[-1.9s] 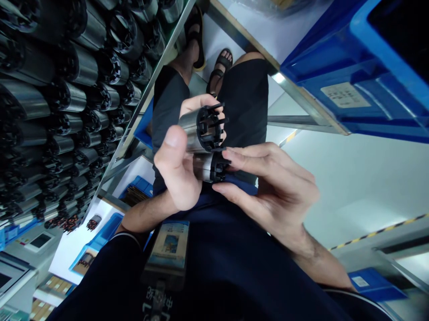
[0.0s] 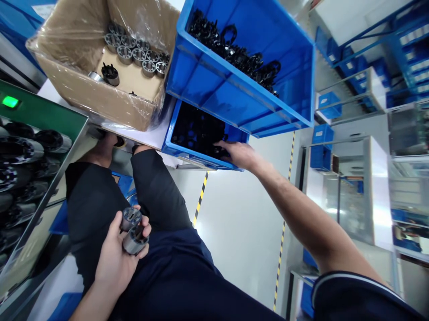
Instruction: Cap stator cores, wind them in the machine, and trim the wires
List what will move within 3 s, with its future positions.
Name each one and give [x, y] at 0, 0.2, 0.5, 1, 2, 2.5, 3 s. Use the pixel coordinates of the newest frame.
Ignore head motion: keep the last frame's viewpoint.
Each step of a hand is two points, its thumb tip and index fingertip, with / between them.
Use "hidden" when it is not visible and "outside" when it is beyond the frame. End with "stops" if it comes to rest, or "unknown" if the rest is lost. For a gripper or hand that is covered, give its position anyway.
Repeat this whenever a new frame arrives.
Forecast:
steel stator core: [131, 220] [128, 230] [120, 254] [100, 274] [76, 259] [88, 247] [89, 245]
steel stator core: [135, 241] [131, 253] [122, 287] [105, 307] [93, 287] [98, 277] [98, 272]
black plastic end cap: hidden hidden [178, 192] [106, 279] [92, 252] [99, 242] [98, 239]
black plastic end cap: hidden hidden [193, 211] [117, 308] [114, 273] [117, 265] [115, 262]
right hand: [222, 157]/[216, 143] [227, 150]/[221, 134] [186, 206]/[185, 174] [111, 310]/[95, 292] [128, 262]/[107, 272] [119, 282]/[112, 260] [120, 274]/[108, 260]

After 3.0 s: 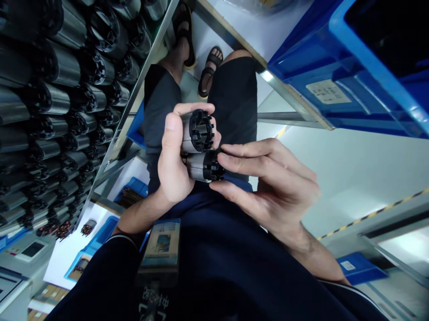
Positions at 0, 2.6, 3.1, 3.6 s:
steel stator core: [191, 133] [197, 144] [224, 141] [257, 137]
steel stator core: [197, 167] [212, 178] [234, 179] [262, 179]
black plastic end cap: [202, 130] [213, 144] [244, 141] [284, 138]
black plastic end cap: [213, 166] [225, 177] hidden hidden
left hand: [153, 106]/[214, 116] [180, 124]/[217, 123] unknown
right hand: [209, 181]/[216, 158] [222, 188]/[225, 184] [212, 185]/[213, 176] [289, 179]/[265, 91]

